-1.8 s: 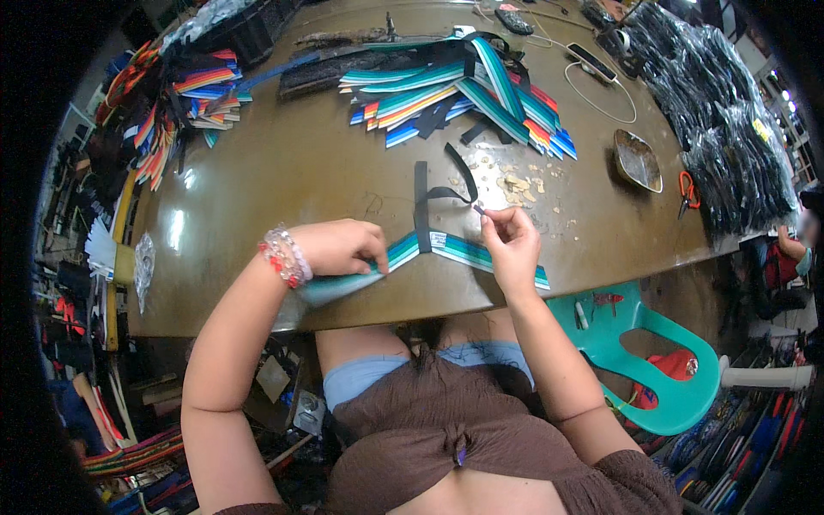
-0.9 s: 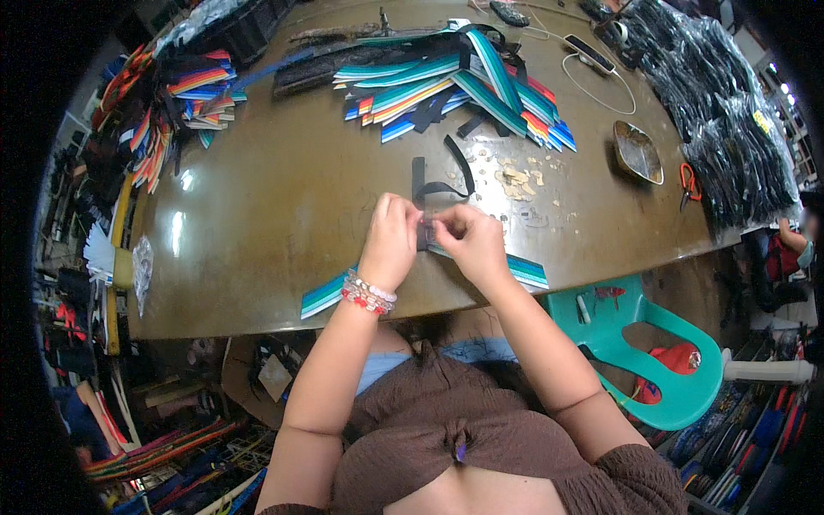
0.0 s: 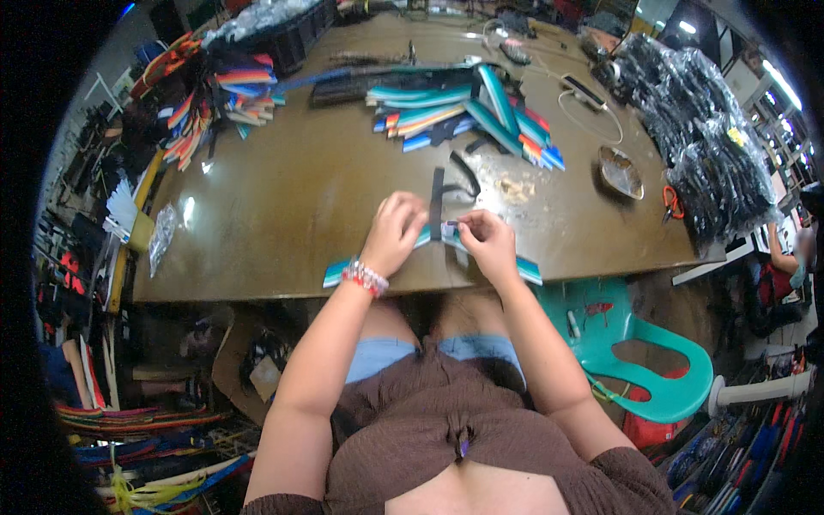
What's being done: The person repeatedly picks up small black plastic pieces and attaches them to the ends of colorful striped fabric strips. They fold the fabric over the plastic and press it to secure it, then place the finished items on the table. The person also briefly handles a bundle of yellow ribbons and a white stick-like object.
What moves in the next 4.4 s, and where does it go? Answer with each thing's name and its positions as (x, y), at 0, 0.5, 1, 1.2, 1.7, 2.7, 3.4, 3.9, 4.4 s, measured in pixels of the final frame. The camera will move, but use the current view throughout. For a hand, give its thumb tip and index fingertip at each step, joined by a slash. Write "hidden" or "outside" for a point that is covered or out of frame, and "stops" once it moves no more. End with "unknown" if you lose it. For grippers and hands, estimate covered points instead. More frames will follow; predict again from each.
teal striped sandal strap with black webbing: (438, 232) (428, 170) (468, 70) (467, 86) stops
left hand: (432, 229)/(424, 220) (393, 207)/(377, 192) (367, 245)/(352, 219) (368, 245)/(350, 217) (381, 248)/(360, 216) (153, 372)/(145, 371) (162, 495)/(163, 503) outside unknown
right hand: (460, 229)/(460, 223) (454, 195)/(452, 191) (479, 52)/(476, 53) (465, 78)/(465, 78) (393, 70)/(395, 67) (314, 288)/(278, 253) (331, 284)/(284, 261) (329, 285)/(283, 263) (326, 292)/(281, 270)

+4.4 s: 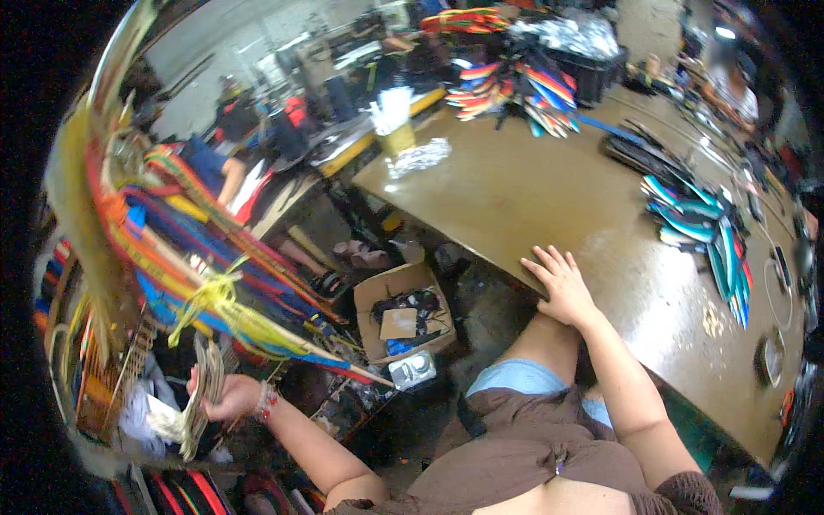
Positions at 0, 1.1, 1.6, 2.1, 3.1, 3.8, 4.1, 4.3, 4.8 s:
bundle of yellowish Y-shaped templates: (200, 393) (521, 201) (521, 201) (578, 219) (636, 272) (641, 299) (648, 306) (643, 307) (637, 309)
white marking pencil: hidden hidden hidden (704, 317) (657, 383) (629, 355) (623, 347) (638, 363) (623, 347)
left hand: (197, 398)/(188, 377) (358, 104)/(360, 108) (586, 276)/(592, 265) (568, 234)/(557, 212) (626, 287)/(634, 274) (636, 312)/(637, 295) (636, 314)/(638, 302) (628, 322)/(632, 304) (622, 328)/(628, 303)
right hand: (545, 303)/(526, 260) (533, 318)/(526, 280) (547, 280)/(551, 247) (702, 312)/(695, 304) (655, 337)/(657, 334) (623, 329)/(637, 328) (626, 335)/(643, 329) (625, 338)/(639, 332) (617, 338)/(635, 330)

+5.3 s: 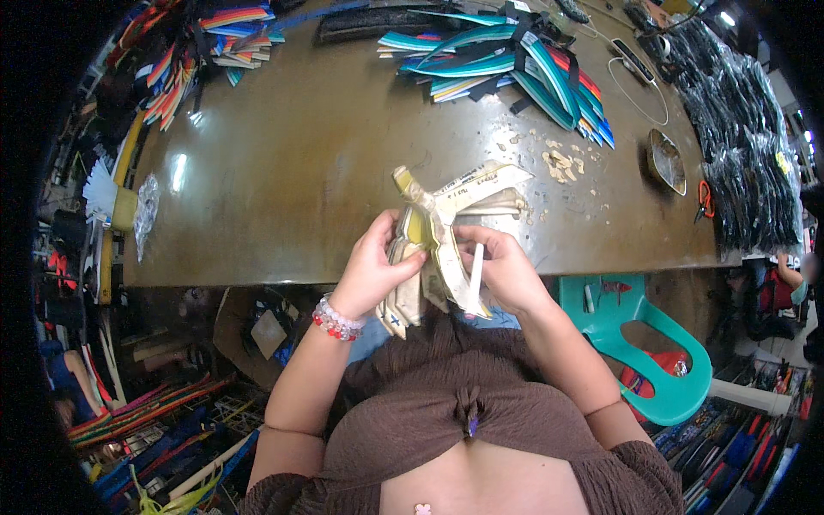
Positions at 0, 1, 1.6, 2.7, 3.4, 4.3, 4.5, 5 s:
teal striped sandal strap with black webbing: (518, 32) (518, 32) (518, 32) (464, 191) (456, 200) (474, 200) stops
bundle of yellowish Y-shaped templates: (422, 232) (494, 231) (646, 183) (648, 197) stops
white marking pencil: (475, 278) (546, 298) (670, 189) (517, 213) (540, 237) (523, 255) (497, 246) (486, 234)
single yellowish Y-shaped template: (438, 209) (403, 181) (403, 181) (273, 180) (520, 234) (490, 237) (484, 198) (473, 198)
left hand: (424, 251)/(414, 218) (442, 239)/(455, 210) (358, 223)/(361, 207) (265, 234)/(238, 200) (425, 231)/(436, 203) (453, 44)/(422, 28) (461, 180)/(456, 145) (463, 215)/(461, 193)
right hand: (451, 251)/(442, 237) (514, 265)/(516, 227) (679, 184)/(678, 185) (500, 204)/(504, 184) (523, 223)/(524, 205) (507, 238)/(498, 221) (504, 210)/(500, 189) (478, 217)/(484, 197)

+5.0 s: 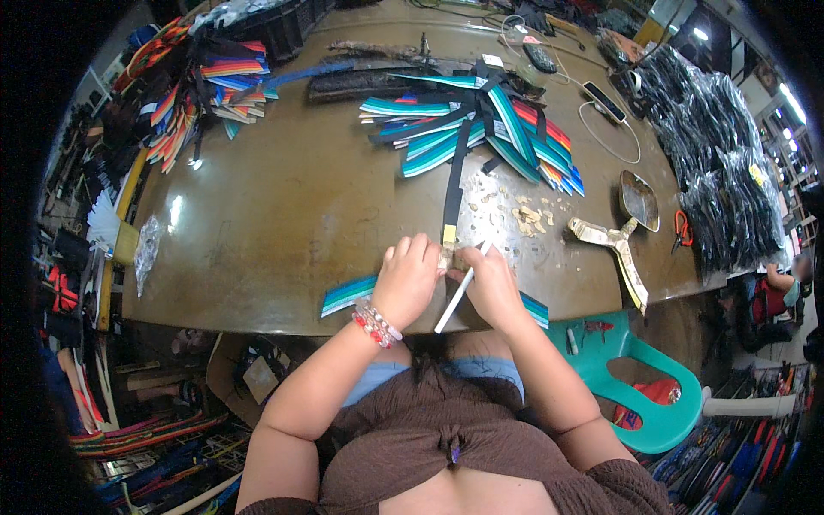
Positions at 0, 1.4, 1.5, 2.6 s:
white marking pencil: (461, 288) (499, 240) (497, 240) (486, 303)
left hand: (439, 272)/(437, 251) (445, 242)/(442, 226) (450, 257)/(448, 243) (445, 279)/(441, 268)
right hand: (453, 273)/(458, 254) (459, 226)/(458, 223) (458, 226)/(458, 223) (458, 250)/(457, 249)

